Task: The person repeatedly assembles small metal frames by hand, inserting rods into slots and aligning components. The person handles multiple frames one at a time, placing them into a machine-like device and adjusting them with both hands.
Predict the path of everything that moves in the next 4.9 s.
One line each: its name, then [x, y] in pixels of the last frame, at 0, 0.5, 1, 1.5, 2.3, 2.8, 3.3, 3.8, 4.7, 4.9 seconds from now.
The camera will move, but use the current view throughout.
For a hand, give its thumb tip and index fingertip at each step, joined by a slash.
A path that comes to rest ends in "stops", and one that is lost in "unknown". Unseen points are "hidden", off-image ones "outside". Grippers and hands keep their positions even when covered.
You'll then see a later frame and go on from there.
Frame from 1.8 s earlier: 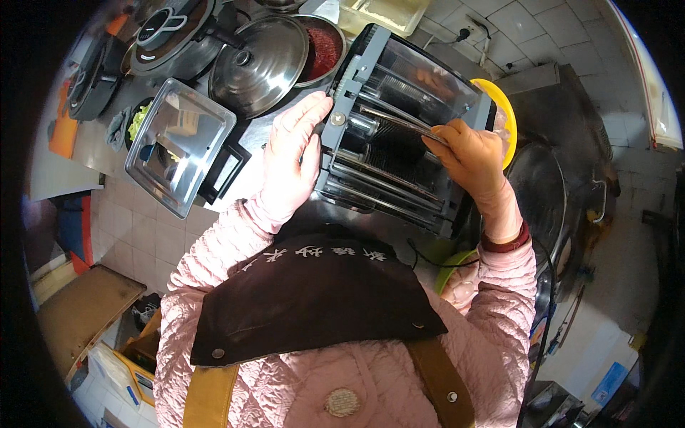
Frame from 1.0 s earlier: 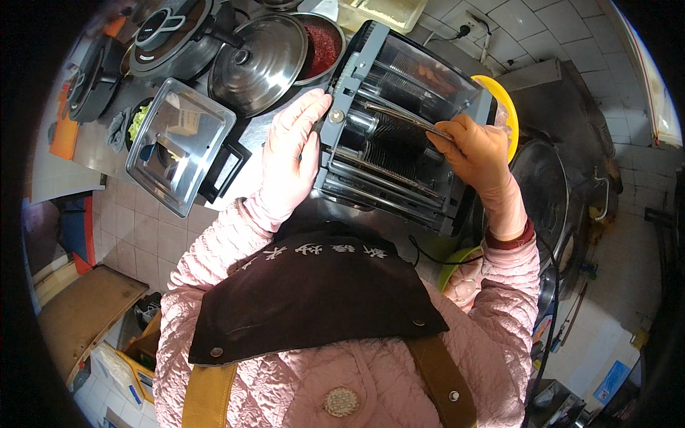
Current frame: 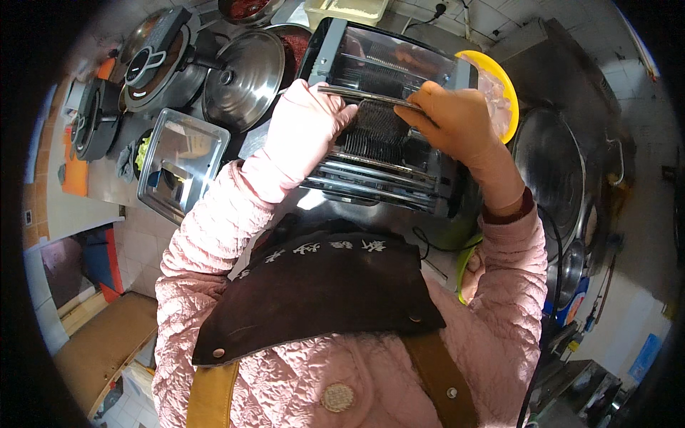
left hand: [334, 115]/[352, 106] [348, 117]/[349, 107] stops

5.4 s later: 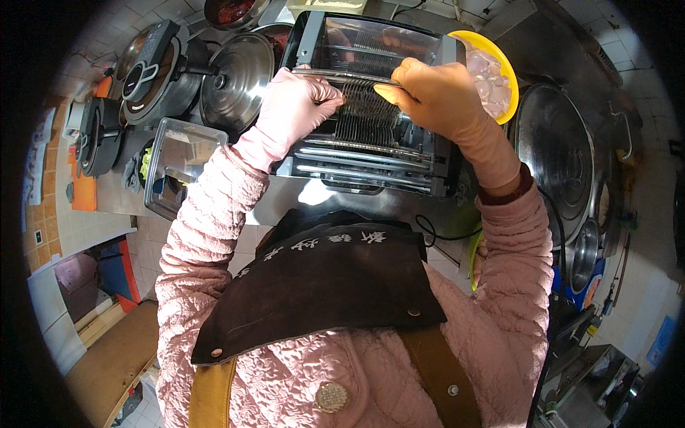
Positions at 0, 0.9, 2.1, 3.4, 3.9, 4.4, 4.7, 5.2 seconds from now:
left hand: [339, 104]/[334, 98] [335, 105]/[336, 96] [331, 97]/[339, 87] [332, 103]/[338, 89] [334, 99]/[337, 88] [339, 89]/[339, 77] [341, 87]/[341, 77] [331, 103]/[331, 90]
right hand: [379, 93]/[400, 84] [374, 97]/[397, 91] [372, 85]/[379, 66] [368, 89]/[362, 55] [371, 91]/[365, 74] [376, 79]/[374, 63] [375, 80]/[375, 62] [389, 87]/[386, 74]

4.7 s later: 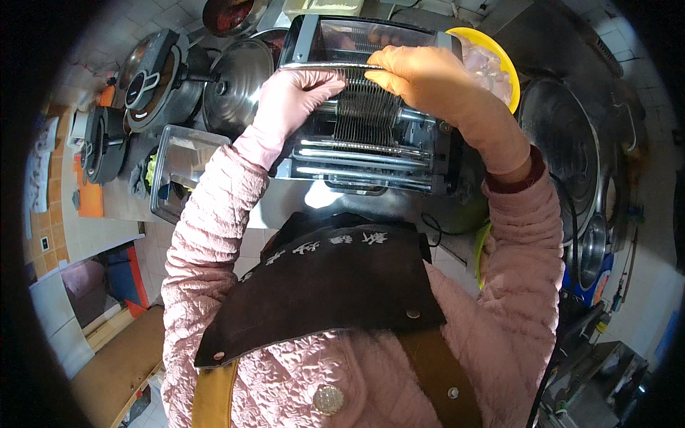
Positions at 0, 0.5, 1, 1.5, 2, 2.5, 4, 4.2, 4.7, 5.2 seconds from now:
steel rod with wire comb teeth: [359, 77] [364, 81] [376, 73] [379, 73] [380, 73] [381, 74] [366, 57] [364, 57] [364, 54] [373, 49]
steel rod with wire comb teeth: [364, 139] [364, 139] [364, 139] [364, 139] [364, 139] [364, 139] [364, 139] [364, 139] [365, 120] [362, 113]
flat metal handle of the slicer blade unit: [362, 171] [362, 171] [372, 181] [374, 183] [374, 184] [375, 185] [355, 189] [350, 182] [351, 131] [351, 95]
left hand: [340, 89]/[339, 79] [330, 105]/[329, 92] [336, 173]/[335, 148] [336, 171]/[327, 149] [342, 170]/[330, 153] [338, 170]/[331, 153] [312, 164]/[318, 149] [306, 159]/[308, 149] [314, 144]/[310, 128] [315, 114]/[316, 94]
right hand: [373, 80]/[372, 62] [386, 86]/[384, 74] [394, 77]/[393, 67] [397, 78]/[396, 67] [400, 79]/[396, 66] [400, 78]/[400, 70] [396, 85]/[400, 82] [394, 87]/[393, 83] [392, 83]/[390, 80] [392, 70]/[393, 67]

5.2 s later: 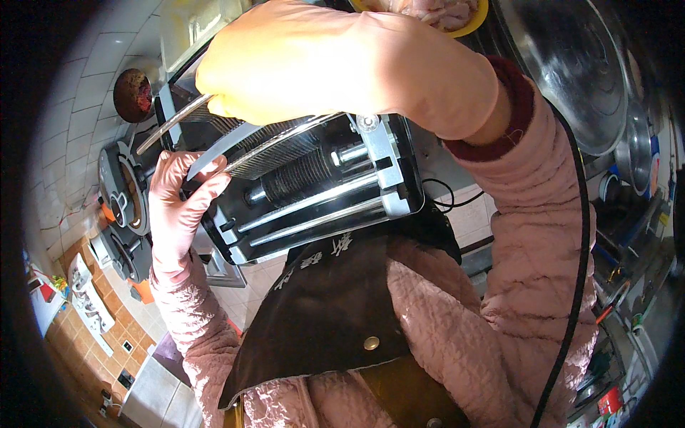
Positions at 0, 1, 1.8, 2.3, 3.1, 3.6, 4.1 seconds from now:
steel rod with wire comb teeth: [268, 148] [291, 197] [302, 195] [299, 205] [294, 215] [298, 220] [297, 206]
flat metal handle of the slicer blade unit: [252, 129] [283, 169] [271, 171] stops
left hand: [227, 183]/[215, 163] [283, 203]/[252, 161] [283, 220]/[287, 202] [288, 231]/[285, 209] [283, 239]/[279, 221] [288, 244]/[287, 221] [286, 232]/[281, 212]

